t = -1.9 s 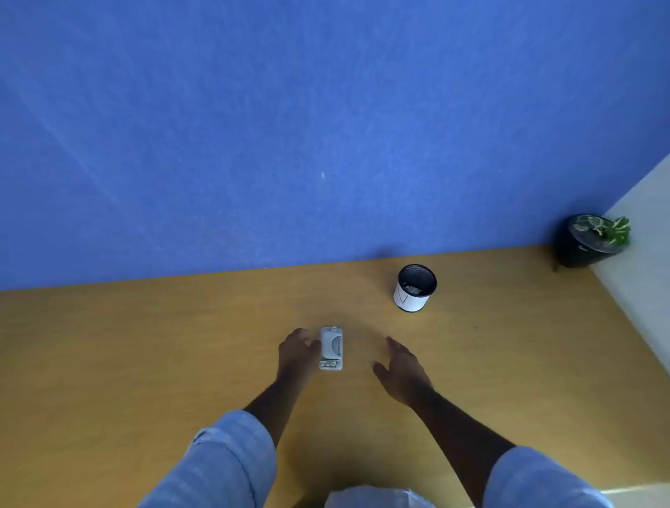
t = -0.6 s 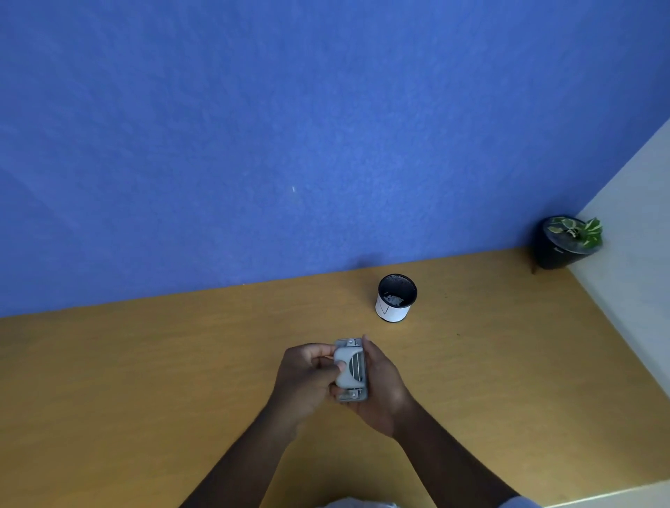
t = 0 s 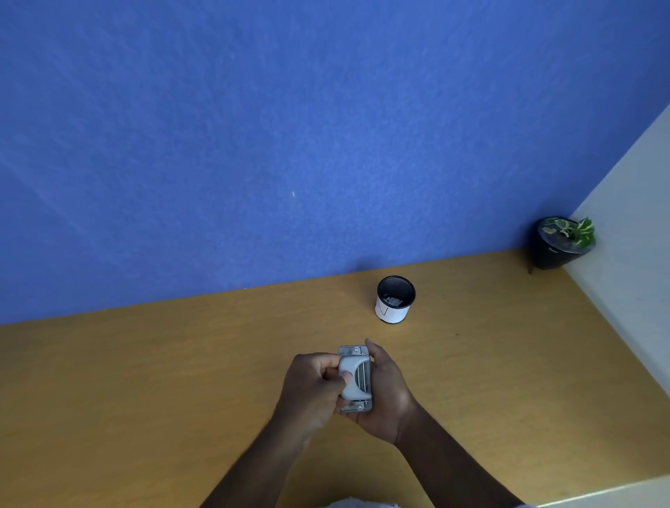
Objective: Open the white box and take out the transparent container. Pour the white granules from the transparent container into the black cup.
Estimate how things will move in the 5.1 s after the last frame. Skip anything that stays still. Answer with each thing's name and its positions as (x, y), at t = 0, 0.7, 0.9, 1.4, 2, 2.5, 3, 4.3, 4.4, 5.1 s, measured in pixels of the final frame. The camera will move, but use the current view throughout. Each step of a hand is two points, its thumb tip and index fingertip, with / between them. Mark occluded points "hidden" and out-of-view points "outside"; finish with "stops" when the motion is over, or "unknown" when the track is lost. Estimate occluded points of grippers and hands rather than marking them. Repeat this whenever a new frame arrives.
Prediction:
white-grey hole punch (white box): (355, 378) (356, 374) (353, 373) (337, 363) (297, 357) (295, 371) (292, 371) (290, 359) stops
transparent plastic tray: hidden hidden hidden (361, 373) (362, 371) (365, 373) (368, 372) (377, 356) (382, 348) (394, 277)
left hand: (345, 374)/(357, 366) (343, 371)/(357, 362) (353, 369)/(350, 364) (330, 361)/(333, 348) (311, 345)/(303, 350) (307, 356)/(300, 358) (304, 363)/(289, 365) (364, 325)/(370, 340) (369, 324)/(374, 331) (379, 261)/(381, 267)
right hand: (362, 341)/(328, 362) (367, 341)/(329, 360) (366, 340)/(327, 357) (373, 338)/(325, 355) (375, 336)/(337, 356) (378, 337)/(342, 359) (381, 337)/(345, 359) (392, 323)/(352, 343) (397, 316)/(357, 334) (421, 277)/(400, 286)

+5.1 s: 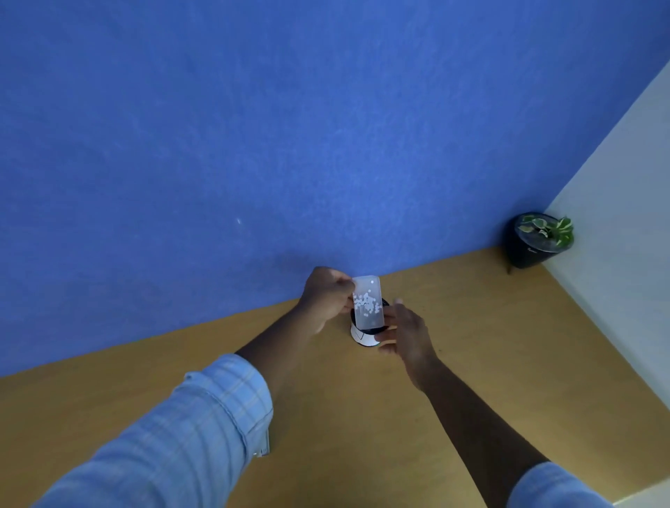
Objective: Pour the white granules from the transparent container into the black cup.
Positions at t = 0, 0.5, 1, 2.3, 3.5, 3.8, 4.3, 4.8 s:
left hand: (349, 285)/(352, 291) (357, 285)/(358, 288) (364, 291)/(364, 293) (361, 303)/(362, 303) (359, 302)/(360, 304) (352, 295)/(353, 295) (355, 292)/(355, 290) (352, 288)/(354, 288)
right hand: (397, 301)/(374, 312) (392, 310)/(389, 299) (389, 318)/(387, 300) (382, 329)/(395, 301) (382, 319)/(389, 297) (391, 317)/(387, 307) (383, 322)/(379, 308) (386, 320)/(386, 308)

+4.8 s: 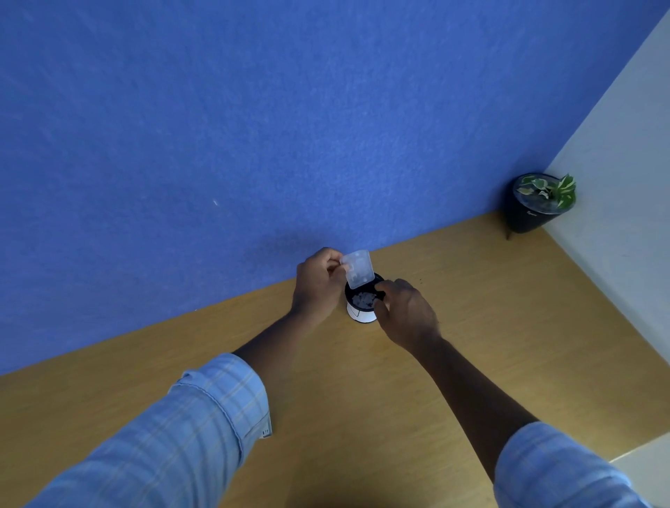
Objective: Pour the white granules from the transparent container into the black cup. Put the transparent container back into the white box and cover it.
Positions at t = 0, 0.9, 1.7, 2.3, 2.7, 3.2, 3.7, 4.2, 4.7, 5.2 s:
white-grey hole punch (white box): (267, 424) (267, 424) (267, 424) (251, 415) (253, 414) (252, 397) (314, 407) (319, 412) (316, 416) (290, 410)
transparent plastic tray: (358, 268) (334, 330) (324, 384) (325, 390) (327, 394) (325, 392) hidden hidden hidden hidden
left hand: (344, 265)/(346, 265) (319, 321)/(317, 317) (253, 458)/(238, 381) (266, 449)/(248, 379) (270, 445)/(252, 379) (277, 432)/(250, 356) (319, 451)/(308, 374) (335, 457)/(319, 373) (284, 386)/(309, 379) (272, 381)/(287, 378)
right hand: (381, 296)/(381, 283) (348, 290)/(307, 316) (330, 342)/(295, 373) (331, 349)/(297, 382) (334, 352)/(299, 385) (330, 354)/(295, 384) (331, 362)/(291, 378) (330, 368)/(290, 380) (328, 364)/(281, 391) (277, 411)/(272, 400)

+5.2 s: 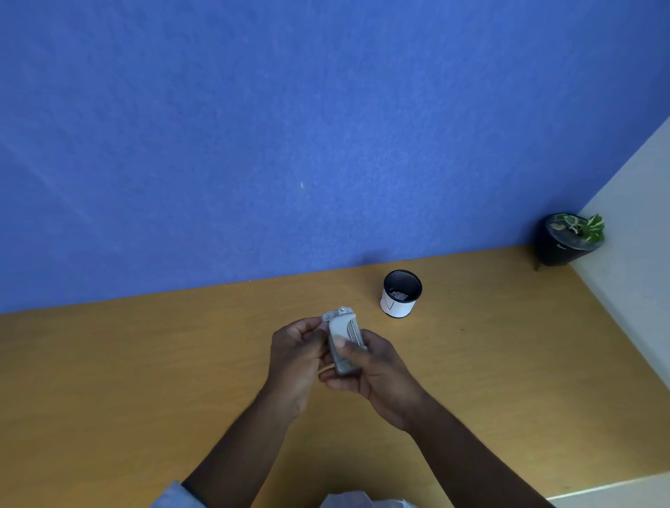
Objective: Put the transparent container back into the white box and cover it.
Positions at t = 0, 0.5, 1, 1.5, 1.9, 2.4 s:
white-grey hole punch (white box): (344, 340) (341, 332) (328, 345) (333, 348) (342, 329) (343, 332)
left hand: (327, 324)/(340, 324) (326, 333)/(329, 318) (319, 349)/(318, 332) (323, 348)/(323, 335) (298, 387)/(282, 338) (296, 390)/(283, 338)
right hand: (337, 336)/(327, 337) (333, 362)/(333, 338) (330, 349)/(345, 336) (323, 357)/(343, 353) (329, 334)/(349, 334) (330, 338)/(354, 332)

